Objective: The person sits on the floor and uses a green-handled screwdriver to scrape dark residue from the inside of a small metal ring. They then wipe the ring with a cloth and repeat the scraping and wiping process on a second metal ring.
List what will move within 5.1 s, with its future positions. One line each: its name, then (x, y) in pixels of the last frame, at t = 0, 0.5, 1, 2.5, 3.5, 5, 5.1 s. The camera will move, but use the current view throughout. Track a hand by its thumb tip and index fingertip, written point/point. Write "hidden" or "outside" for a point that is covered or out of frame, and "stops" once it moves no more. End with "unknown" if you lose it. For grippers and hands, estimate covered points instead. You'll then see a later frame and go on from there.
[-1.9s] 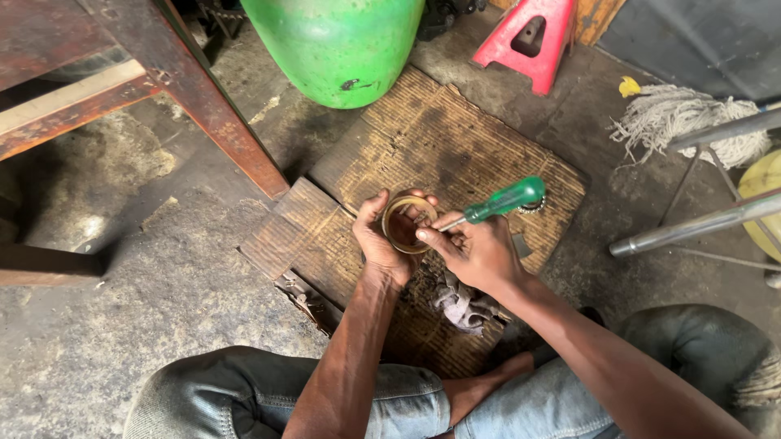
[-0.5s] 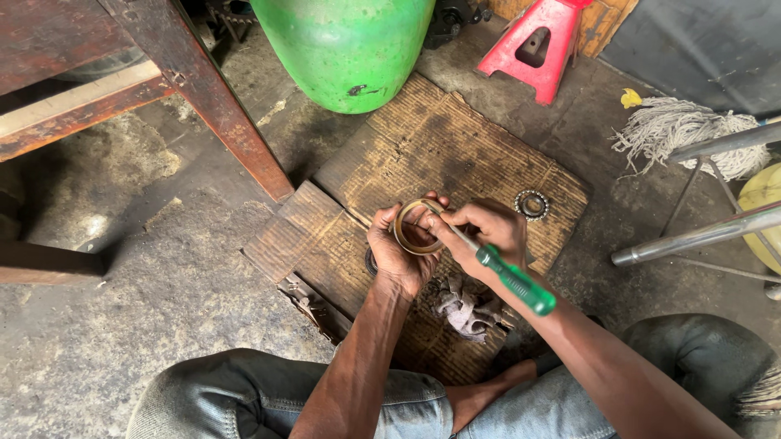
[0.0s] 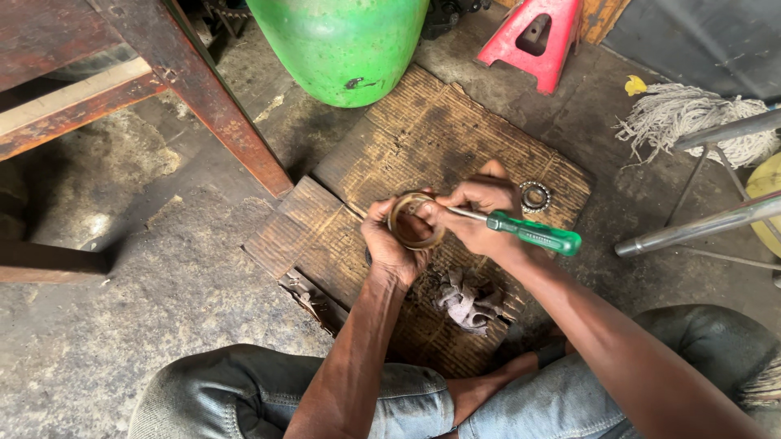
green-handled screwdriver: (498, 222) (499, 234) (493, 243) (535, 185) (511, 172) (492, 160) (501, 161)
brass-coloured metal ring: (416, 221) (417, 223) (421, 226) (417, 218) (434, 231) stops
left hand: (390, 197)/(428, 190) (392, 195)/(431, 191) (397, 196)/(434, 196) (396, 192)/(438, 201) (430, 192)/(450, 228) stops
right hand: (429, 209)/(446, 206) (427, 217)/(445, 211) (427, 218)/(446, 214) (467, 213)/(463, 201) (459, 210)/(457, 207) (454, 205)/(451, 203) (455, 200)/(453, 198)

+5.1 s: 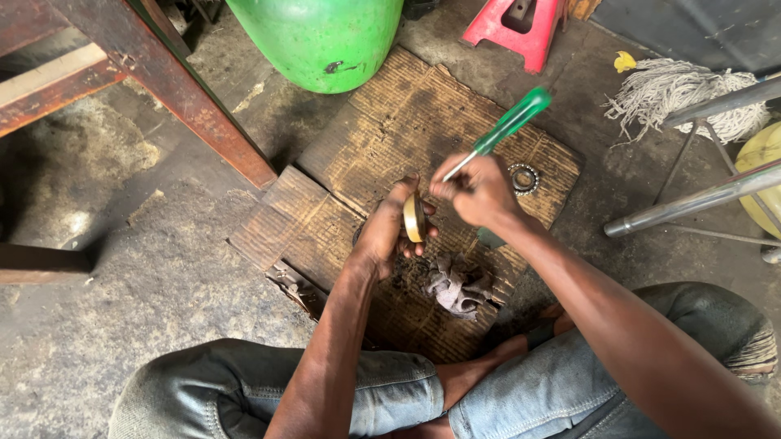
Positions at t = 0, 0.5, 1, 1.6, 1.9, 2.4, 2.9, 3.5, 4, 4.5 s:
green-handled screwdriver: (482, 146) (484, 145) (474, 153) (483, 172) (476, 178) (458, 205) (417, 207) stops
brass-coloured metal ring: (415, 217) (414, 218) (416, 220) (411, 216) (406, 214) (374, 206) (371, 217) (419, 211) (407, 214) (404, 204)
stained pale cloth rag: (458, 289) (458, 289) (458, 289) (458, 289) (458, 289) (458, 289) (450, 272) (423, 237) (426, 232) (412, 234)
left hand: (409, 182)/(431, 213) (408, 187)/(427, 200) (419, 196)/(430, 198) (408, 195)/(424, 183) (397, 206)/(420, 168) (335, 205)/(386, 160) (346, 198)/(386, 186) (435, 202)/(418, 190) (416, 199)/(437, 181) (398, 210)/(427, 179)
right hand: (437, 187)/(435, 186) (436, 194)/(438, 191) (433, 199)/(439, 195) (425, 201)/(427, 199) (421, 215)/(426, 222) (478, 239)/(493, 239) (454, 260)/(448, 250) (447, 240)/(414, 226) (433, 232)/(418, 226) (421, 226)/(407, 212)

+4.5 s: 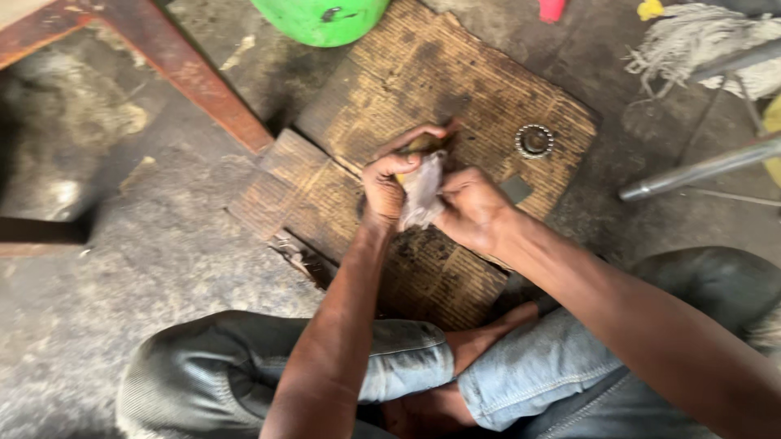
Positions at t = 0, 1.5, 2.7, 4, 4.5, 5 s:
brass-coloured metal ring: (415, 159) (423, 181) (430, 216) hidden (415, 188) (417, 188)
stained pale cloth rag: (422, 191) (445, 176) (439, 207) (431, 197) (454, 188) (427, 231)
left hand: (409, 163)/(439, 132) (411, 161)/(423, 155) (417, 175)/(448, 194) (412, 165)/(415, 168) (382, 136)/(432, 154) (413, 168)/(422, 168)
right hand: (432, 182)/(417, 168) (439, 174)/(439, 162) (439, 199)/(434, 192) (432, 171)/(426, 173) (450, 185)/(438, 183) (441, 236)/(419, 211)

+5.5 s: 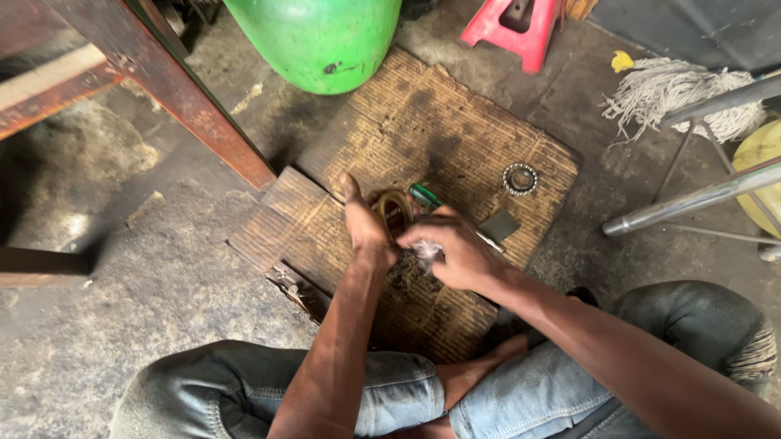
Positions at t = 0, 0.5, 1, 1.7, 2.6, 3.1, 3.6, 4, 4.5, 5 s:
brass-coloured metal ring: (394, 213) (419, 216) (408, 222) (416, 226) (414, 211) (410, 205) (476, 192) (523, 173) (510, 178) (524, 167)
stained pale cloth rag: (426, 252) (469, 258) (457, 257) (430, 233) (432, 176) (485, 200) (522, 221) (571, 199) (532, 216) (522, 242)
dark steel ring: (365, 244) (365, 244) (365, 244) (365, 244) (365, 244) (365, 244) (365, 244) (365, 244) (376, 241) (376, 233)
left hand: (337, 185)/(394, 188) (396, 191)/(413, 198) (377, 185)/(424, 191) (397, 181)/(433, 187) (394, 183)/(415, 187) (383, 171)/(426, 178) (372, 188)/(383, 196) (371, 228)/(354, 217) (389, 267)/(370, 199) (394, 245)/(362, 199)
right hand: (430, 259)/(406, 247) (420, 240)/(423, 214) (419, 248)/(411, 222) (438, 239)/(429, 250) (445, 226)/(413, 200) (470, 193)/(460, 182) (483, 194)/(486, 195) (531, 166)/(567, 184) (482, 188)/(498, 176) (480, 220)/(484, 214)

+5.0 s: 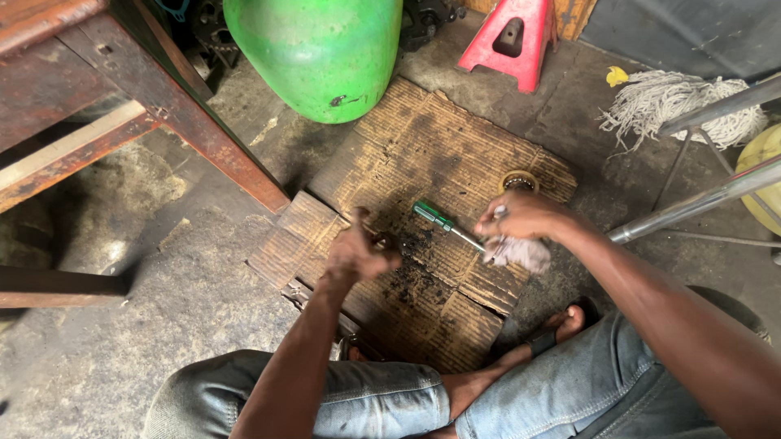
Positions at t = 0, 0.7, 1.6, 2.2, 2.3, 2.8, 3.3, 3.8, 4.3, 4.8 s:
green-handled screwdriver: (449, 227) (444, 224) (493, 133) (471, 143) (475, 138) (485, 140) (496, 168) (498, 159) (482, 163) (477, 163)
stained pale cloth rag: (519, 252) (492, 287) stops
dark steel ring: (383, 246) (393, 221) (408, 216) (410, 229) (410, 227) (414, 221) (411, 221) (417, 223) stops
left hand: (398, 257)/(369, 215) (363, 210)/(401, 206) (422, 245)/(405, 179) (426, 254)/(422, 196) (428, 254)/(424, 200) (423, 242)/(416, 197) (394, 226)/(406, 192) (398, 229)/(411, 195) (398, 229)/(410, 196) (399, 231)/(416, 199)
right hand: (481, 232)/(486, 226) (465, 241)/(470, 238) (471, 165)/(471, 159) (450, 181)/(447, 173) (450, 179)/(447, 172) (460, 176)/(457, 169) (458, 183)/(461, 181) (460, 179)/(460, 177) (449, 185)/(450, 180) (446, 184)/(445, 181)

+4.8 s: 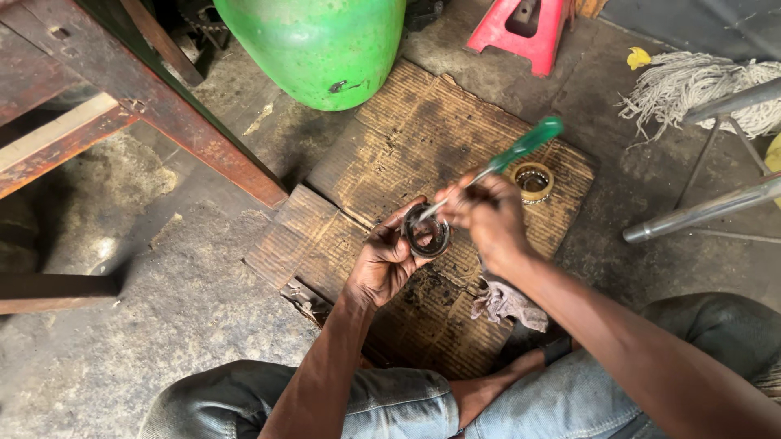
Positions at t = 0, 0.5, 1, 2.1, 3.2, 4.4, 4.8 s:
green-handled screwdriver: (494, 166) (475, 165) (458, 160) (436, 188) (489, 187) (489, 199) (494, 202)
dark steel ring: (426, 230) (428, 240) (432, 243) (430, 251) (397, 219) stops
left hand: (405, 239)/(422, 200) (401, 235)/(432, 205) (401, 237)/(434, 212) (402, 236)/(434, 225) (379, 228)/(385, 194) (376, 224)/(390, 194) (370, 221)/(397, 195)
right hand: (456, 184)/(455, 181) (443, 196)/(444, 187) (432, 203)/(435, 195) (435, 231)/(430, 229) (443, 210)/(447, 206) (448, 211)/(455, 211) (453, 214)/(459, 215)

